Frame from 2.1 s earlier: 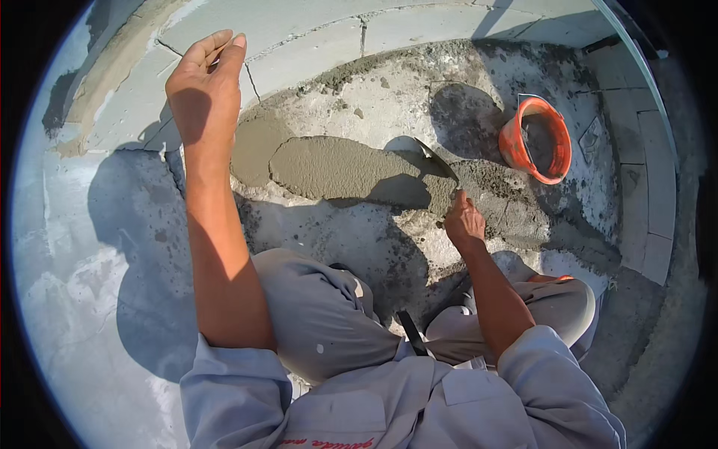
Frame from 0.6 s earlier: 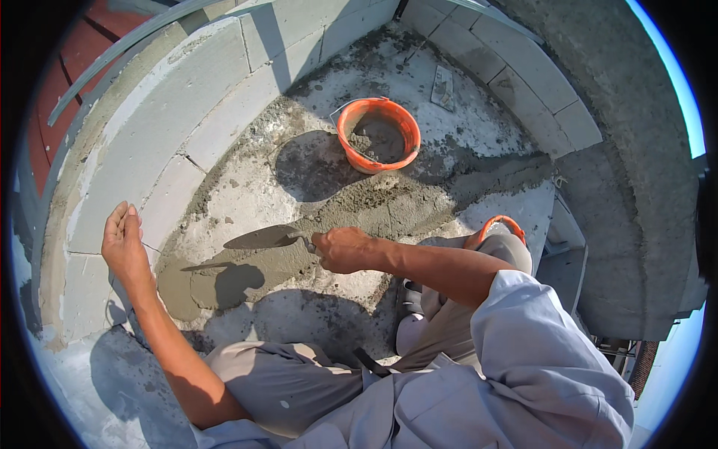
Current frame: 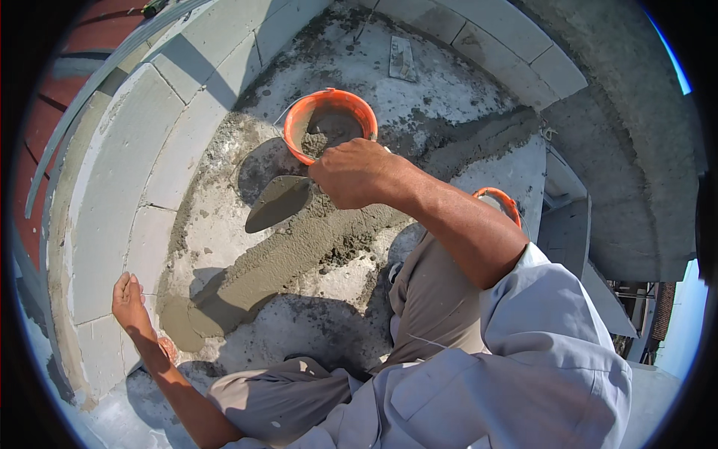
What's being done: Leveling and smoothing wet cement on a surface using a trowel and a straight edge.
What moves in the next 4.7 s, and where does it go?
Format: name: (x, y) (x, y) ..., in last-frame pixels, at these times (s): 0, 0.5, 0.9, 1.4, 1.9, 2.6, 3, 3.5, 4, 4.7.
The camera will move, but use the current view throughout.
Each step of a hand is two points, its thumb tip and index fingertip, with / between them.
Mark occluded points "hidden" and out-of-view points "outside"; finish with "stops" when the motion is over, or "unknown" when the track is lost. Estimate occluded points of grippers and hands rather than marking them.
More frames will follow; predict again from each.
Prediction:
steel trowel with wooden handle: (292, 192) (288, 183) (291, 177) (287, 145) (288, 149) (286, 148) (282, 150) (283, 152) (285, 149) (281, 108)
left hand: (132, 278)/(128, 273) (154, 272)/(150, 267) (161, 268)/(157, 262) (168, 270)/(164, 265) (167, 269)/(164, 265) (170, 269)/(168, 265) (170, 272)/(167, 267) (167, 270)/(165, 264) (178, 270)/(174, 264) (215, 243)/(216, 240)
right hand: (344, 185)/(336, 182) (329, 179)/(328, 179) (331, 176)/(328, 175) (346, 149)/(343, 149) (338, 157)/(336, 153) (334, 159)/(332, 154) (332, 159)/(329, 156) (328, 158)/(322, 154) (335, 155)/(334, 149) (326, 128)/(328, 122)

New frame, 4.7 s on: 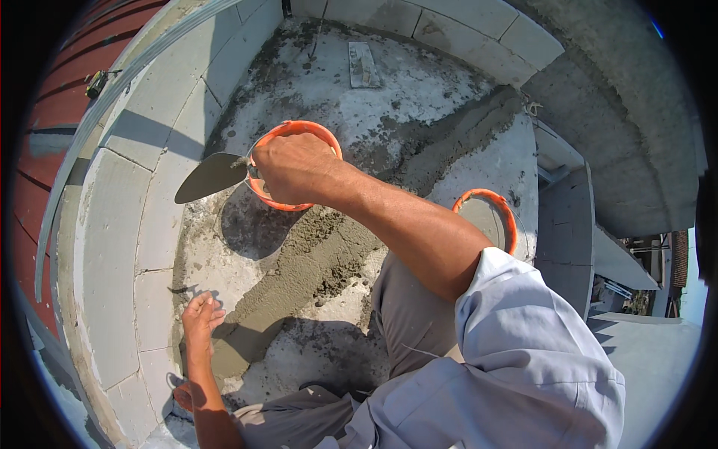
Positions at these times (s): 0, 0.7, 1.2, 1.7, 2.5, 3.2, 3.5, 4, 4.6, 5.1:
steel trowel with wooden handle: (229, 171) (242, 145) (315, 130) (376, 206) (551, 272) (610, 317) (610, 328) (601, 367) (642, 306) (607, 272)
left hand: (210, 298)/(211, 294) (262, 177)/(272, 178) (271, 188)/(277, 195) (274, 262)/(252, 254) outside outside outside outside outside unknown
right hand: (278, 180)/(279, 172) (293, 177)/(295, 168) (351, 201)/(359, 182) (400, 275)/(404, 252) (549, 331)/(556, 325) (591, 380)/(602, 375) (585, 396)/(594, 390) (569, 441)/(575, 425) (615, 381)/(614, 377) (611, 320)/(600, 312)

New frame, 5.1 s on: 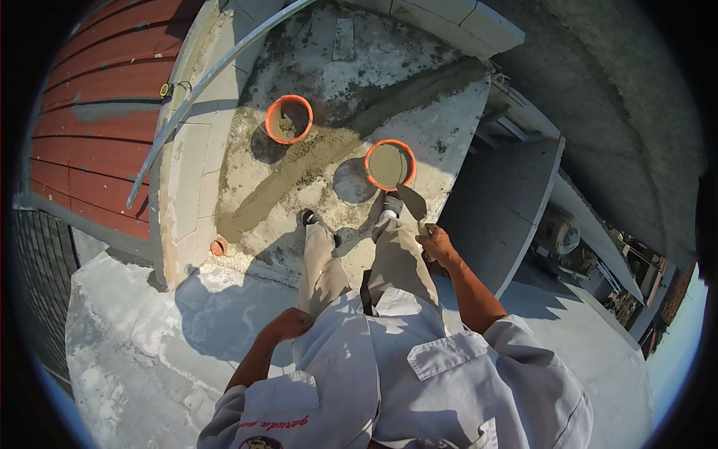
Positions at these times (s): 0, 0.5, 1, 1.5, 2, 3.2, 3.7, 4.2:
steel trowel with wooden handle: (416, 209) (428, 173) (421, 151) (367, 54) (360, 39) (351, 91) stops
orange bucket of smooth cement slurry: (389, 165) (389, 165) (383, 164) (355, 110) (343, 70) (340, 75) stops
long metal straight edge: (213, 70) (213, 70) (213, 70) (213, 70) (213, 70) (213, 70) (220, 67) (221, 52)
left hand: (308, 324)/(305, 330) (311, 342)/(311, 346) (311, 345)/(310, 350) (328, 323)/(327, 326) (369, 325)/(369, 331) (320, 280)/(320, 286) (212, 89)/(195, 75) (190, 89)/(183, 81)
right hand: (417, 238)/(420, 233) (408, 202)/(414, 203) (400, 163)/(402, 166) (358, 86)/(363, 89) (358, 64)/(366, 62) (417, 223)/(418, 216) (384, 143)/(378, 127) (377, 127)/(374, 111)

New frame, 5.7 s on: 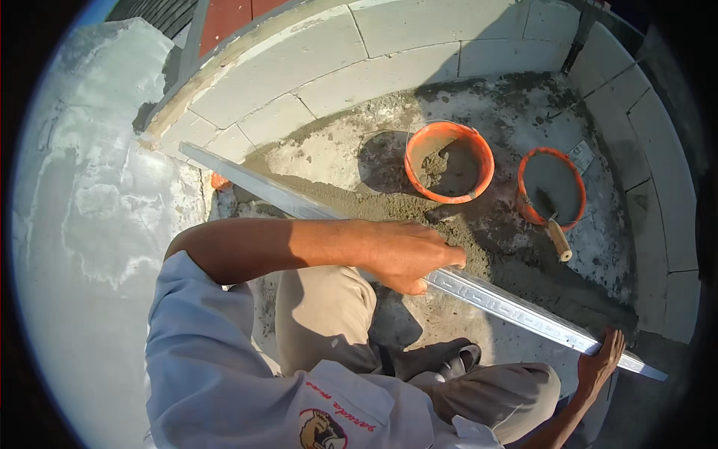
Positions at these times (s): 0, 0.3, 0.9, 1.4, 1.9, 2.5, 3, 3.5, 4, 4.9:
long metal straight edge: (432, 273) (441, 260) (426, 250) (423, 258) (425, 260) (402, 293) (396, 302) (401, 294) (404, 303) (418, 245)
left hand: (414, 283)/(447, 262) (410, 275)/(424, 265) (397, 261)/(406, 245) (407, 262)/(401, 258) (408, 262)/(400, 260) (316, 265)/(315, 260) (306, 264)/(303, 259) (308, 267)/(302, 260) (307, 265)/(303, 261) (382, 248)/(392, 235)
right hand: (599, 341)/(606, 330) (573, 327)/(577, 318) (536, 313)/(544, 296) (534, 309)/(541, 320) (533, 310)/(541, 321) (467, 339)/(463, 321) (460, 344)/(457, 325) (469, 331)/(467, 335) (463, 337)/(459, 331) (538, 304)/(543, 284)

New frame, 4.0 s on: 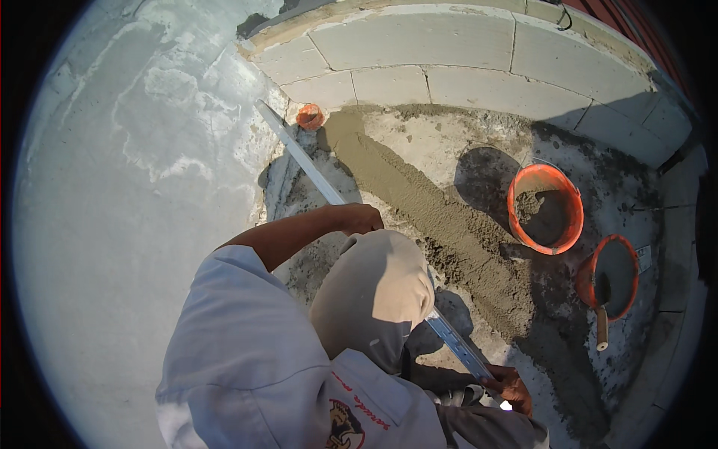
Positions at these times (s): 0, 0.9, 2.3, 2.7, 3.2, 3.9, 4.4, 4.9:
long metal straight edge: (430, 313) (469, 262) (527, 322) (503, 294) (487, 272) (484, 265) stops
left hand: (375, 240)/(373, 234) (453, 258)/(468, 250) (434, 227)/(449, 220) (433, 229)/(447, 220) (433, 223)/(443, 215) (434, 223)/(444, 215) (436, 218)/(446, 212) (433, 216)/(444, 209)
right hand: (482, 377)/(480, 370) (550, 379)/(565, 363) (539, 343)/(542, 340) (539, 351)/(551, 340) (545, 359)/(556, 344) stops

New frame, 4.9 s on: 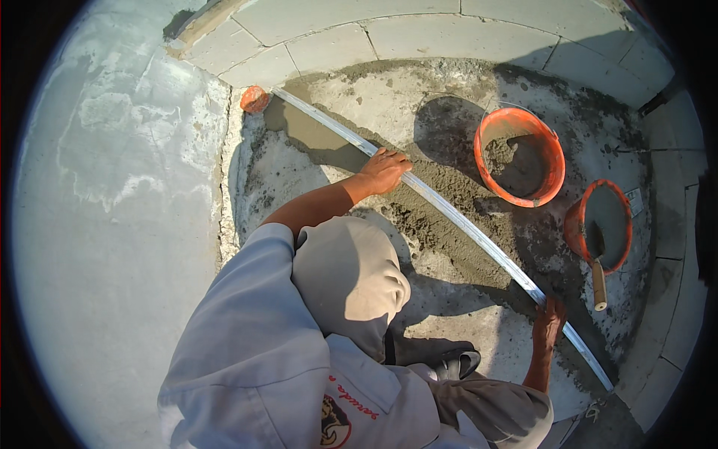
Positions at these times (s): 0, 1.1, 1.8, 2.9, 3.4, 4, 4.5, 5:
long metal straight edge: (460, 221) (458, 221) (457, 224) (511, 271) (504, 272) (511, 263) (506, 267) (491, 265)
left hand: (396, 179)/(407, 169) (393, 181)/(403, 171) (392, 185)/(402, 175) (378, 176)/(393, 165) (379, 181)/(393, 170) (384, 175)/(398, 166) (382, 178)/(397, 169) (384, 188)/(399, 179)
right hand: (540, 310)/(550, 294) (541, 312)/(550, 295) (539, 313)/(548, 296) (537, 305)/(543, 297) (537, 311)/(543, 303) (540, 304)/(548, 295) (539, 308)/(544, 299) (537, 320)/(546, 310)

